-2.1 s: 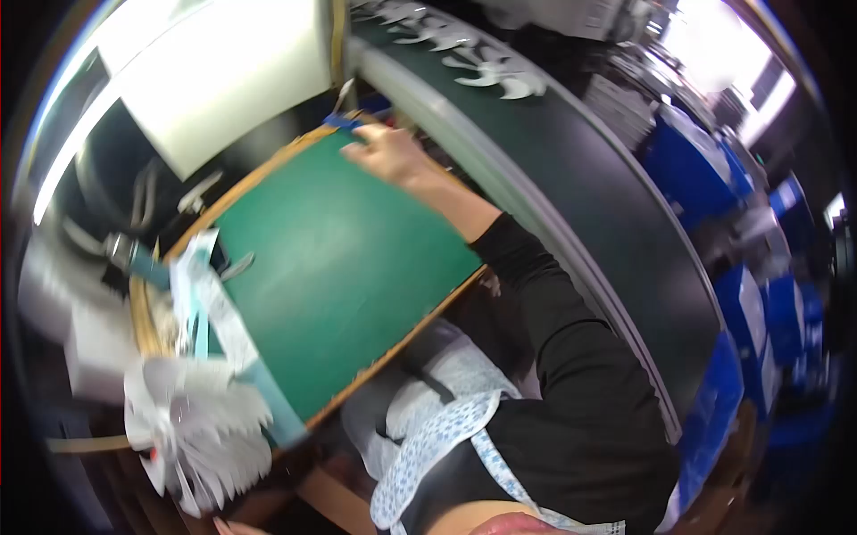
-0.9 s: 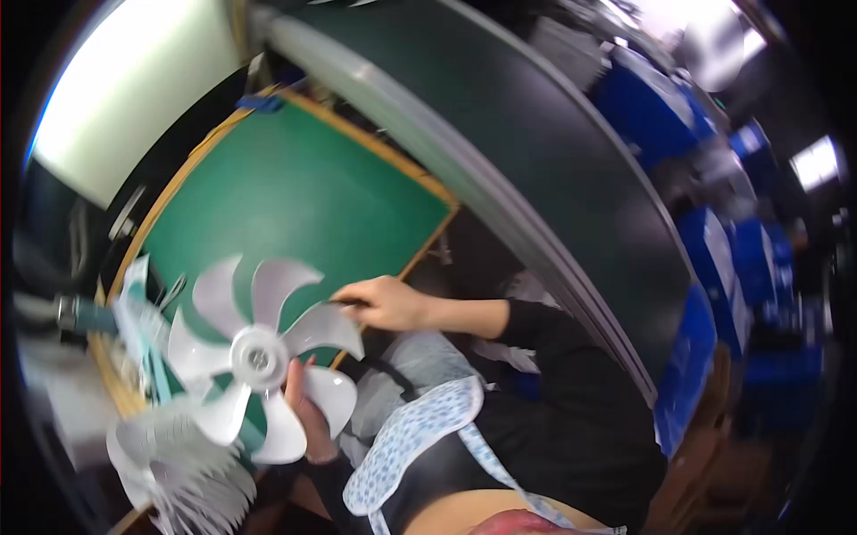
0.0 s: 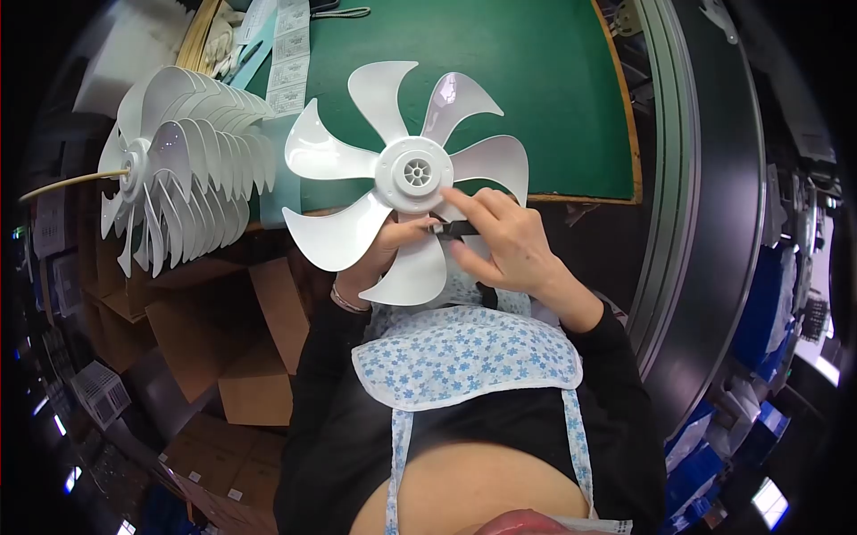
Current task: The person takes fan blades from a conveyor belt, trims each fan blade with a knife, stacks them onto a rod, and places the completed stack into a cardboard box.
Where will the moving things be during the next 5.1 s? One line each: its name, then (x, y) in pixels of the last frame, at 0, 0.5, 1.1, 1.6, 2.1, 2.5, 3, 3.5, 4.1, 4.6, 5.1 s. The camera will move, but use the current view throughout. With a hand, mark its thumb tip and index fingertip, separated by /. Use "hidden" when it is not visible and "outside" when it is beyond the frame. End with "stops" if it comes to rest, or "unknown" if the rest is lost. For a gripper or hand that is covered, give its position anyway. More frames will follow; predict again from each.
white plastic fan blade: (415, 174) (424, 166) (427, 165) (423, 140) (420, 135) (418, 143) (414, 148) (411, 148) (413, 134) (413, 140) (415, 143)
black trimming knife: (455, 229) (461, 212) (459, 206) (533, 165) (493, 170) (455, 175) (439, 178) (456, 187) (530, 169) (434, 172) (437, 173)
left hand: (433, 222)/(437, 200) (451, 219)/(454, 190) (449, 213)/(451, 190) (424, 168)/(437, 164) (415, 167)/(421, 153) (440, 180)/(440, 154) (430, 187)/(433, 169) (429, 186)/(429, 165) (408, 179)/(412, 173) (431, 173)/(432, 150) (436, 178)/(434, 151)
right hand: (463, 243)/(449, 192) (482, 225)/(476, 207) (480, 218)/(475, 201) (526, 172)/(523, 161) (500, 190)/(512, 166) (490, 199)/(470, 171) (475, 201)/(452, 173) (472, 193)/(469, 147) (500, 169)/(499, 162) (470, 193)/(451, 164) (473, 192)/(454, 164)

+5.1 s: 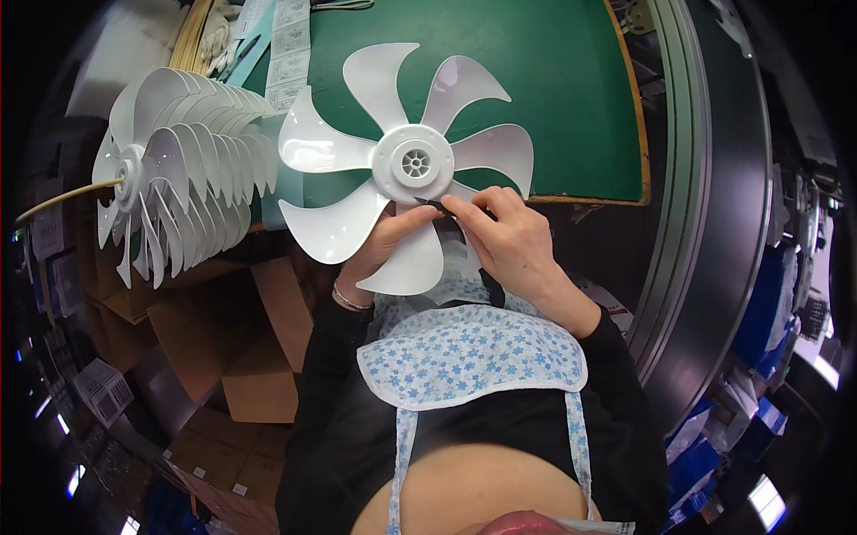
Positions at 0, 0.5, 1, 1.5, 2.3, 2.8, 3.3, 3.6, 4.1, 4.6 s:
white plastic fan blade: (414, 165) (414, 164) (419, 173) (407, 163) hidden hidden (94, 134) (135, 142) (176, 83) (176, 83)
black trimming knife: (437, 206) (447, 206) (451, 194) (429, 236) hidden hidden (88, 142) (170, 185) outside (540, 49)
right hand: (474, 225)/(454, 199) (461, 222)/(459, 184) (445, 221)/(458, 160) (420, 253)/(429, 195) unknown

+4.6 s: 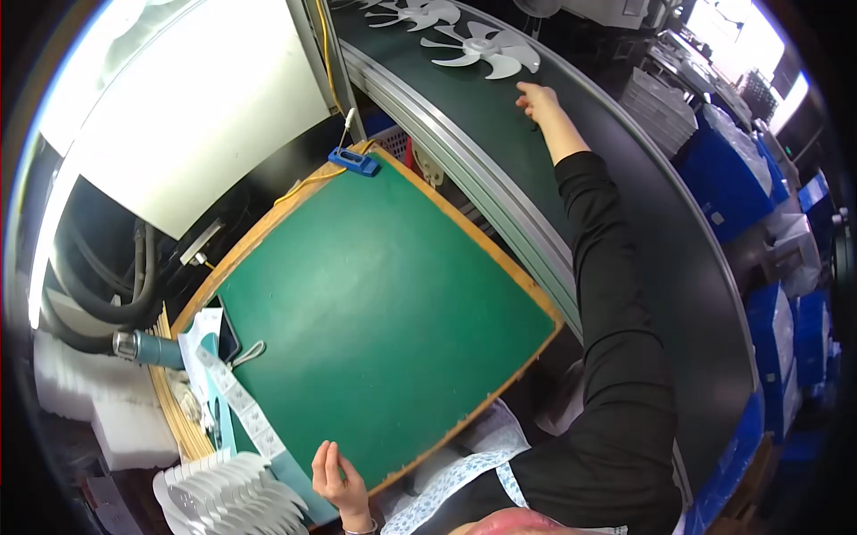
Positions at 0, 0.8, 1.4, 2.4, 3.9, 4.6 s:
white plastic fan blade: (479, 48) (368, 420) (370, 445) (351, 439) (375, 467) (91, 425)
black trimming knife: (319, 496) (464, 433) (397, 480) (426, 421) (383, 470) (110, 440)
left hand: (335, 457)/(331, 446) (389, 470)/(380, 450) (396, 480)/(383, 461) (364, 478)/(359, 473) (404, 485)/(397, 467) outside
right hand: (516, 83)/(520, 93) (453, 448)/(446, 436) (418, 475)/(398, 475) (417, 446)/(414, 430) (384, 480)/(370, 450) (89, 449)/(95, 444)

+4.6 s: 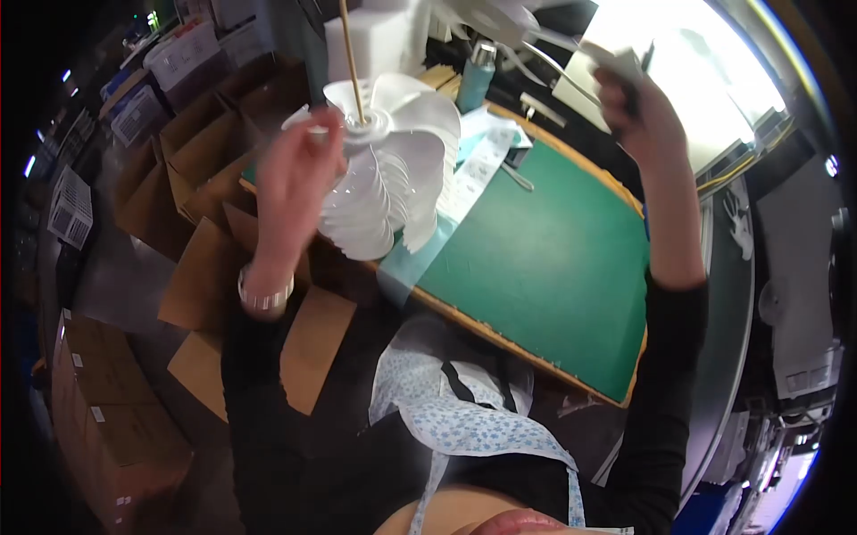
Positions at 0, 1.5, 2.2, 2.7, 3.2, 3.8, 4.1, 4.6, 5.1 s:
white plastic fan blade: (493, 16) (369, 113) (377, 125) (349, 111) stops
black trimming knife: (632, 94) (404, 147) (394, 165) (411, 167) (666, 239) hidden hidden outside outside
left hand: (343, 143)/(343, 120) (354, 226)/(361, 209) (358, 228)/(367, 209) (357, 237)/(363, 212) (433, 272)/(445, 257) (716, 389)/(725, 390) (719, 431)/(724, 441) (681, 497)/(680, 508) (646, 521)/(643, 525)
right hand: (610, 54)/(587, 51) (391, 150)/(404, 135) (385, 171)/(399, 153) (392, 177)/(409, 128) (651, 231)/(648, 217) outside outside outside outside

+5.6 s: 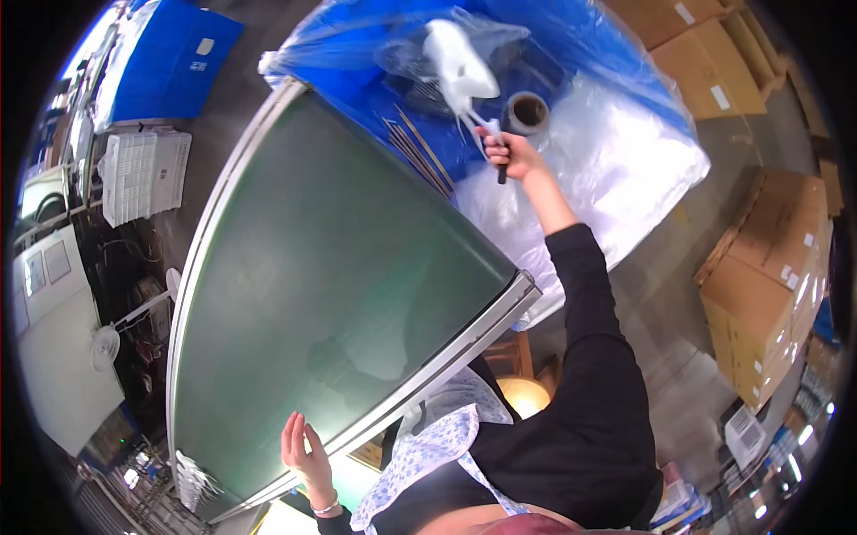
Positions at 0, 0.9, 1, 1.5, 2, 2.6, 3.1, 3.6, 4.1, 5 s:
white plastic fan blade: (462, 78) (294, 532) outside outside outside stops
black trimming knife: (502, 158) (270, 502) (283, 527) outside outside outside outside stops
left hand: (303, 426)/(299, 415) (312, 530)/(302, 521) outside/(307, 531) outside outside outside stops
right hand: (492, 131)/(478, 131) (280, 506)/(270, 507) (288, 523)/outside outside outside outside outside stops

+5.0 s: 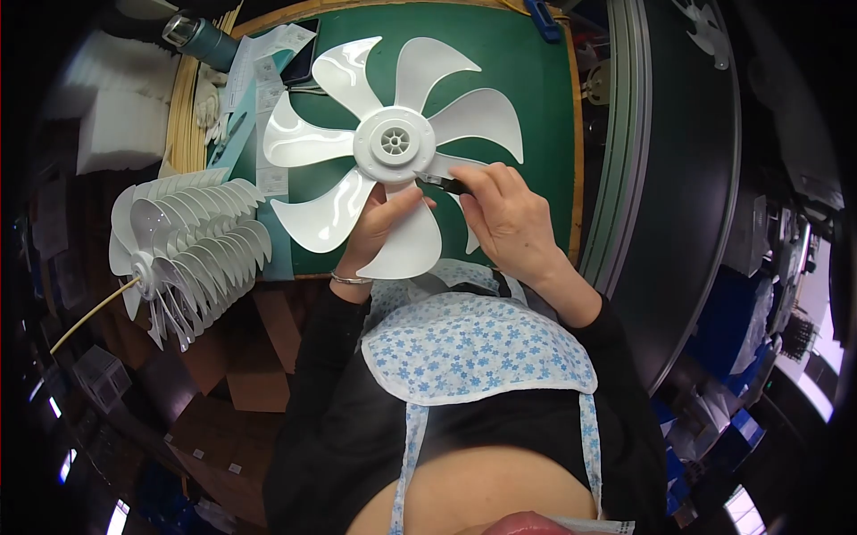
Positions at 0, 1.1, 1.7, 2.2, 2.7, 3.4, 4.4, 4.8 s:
white plastic fan blade: (395, 143) (396, 156) (415, 215) outside hidden hidden (248, 153) (293, 140)
black trimming knife: (449, 185) (452, 187) (545, 187) (644, 96) outside hidden (447, 113) (457, 114)
left hand: (416, 188)/(418, 166) (416, 201)/(421, 174) (406, 244)/(417, 220) (213, 260)/(202, 234) (202, 72)/(192, 47) (231, 72)/(221, 56) (344, 264)/(328, 257) (353, 265)/(349, 265)
right hand: (466, 203)/(457, 175) (471, 198)/(466, 173) (525, 181)/(518, 170) (640, 50)/outside unknown

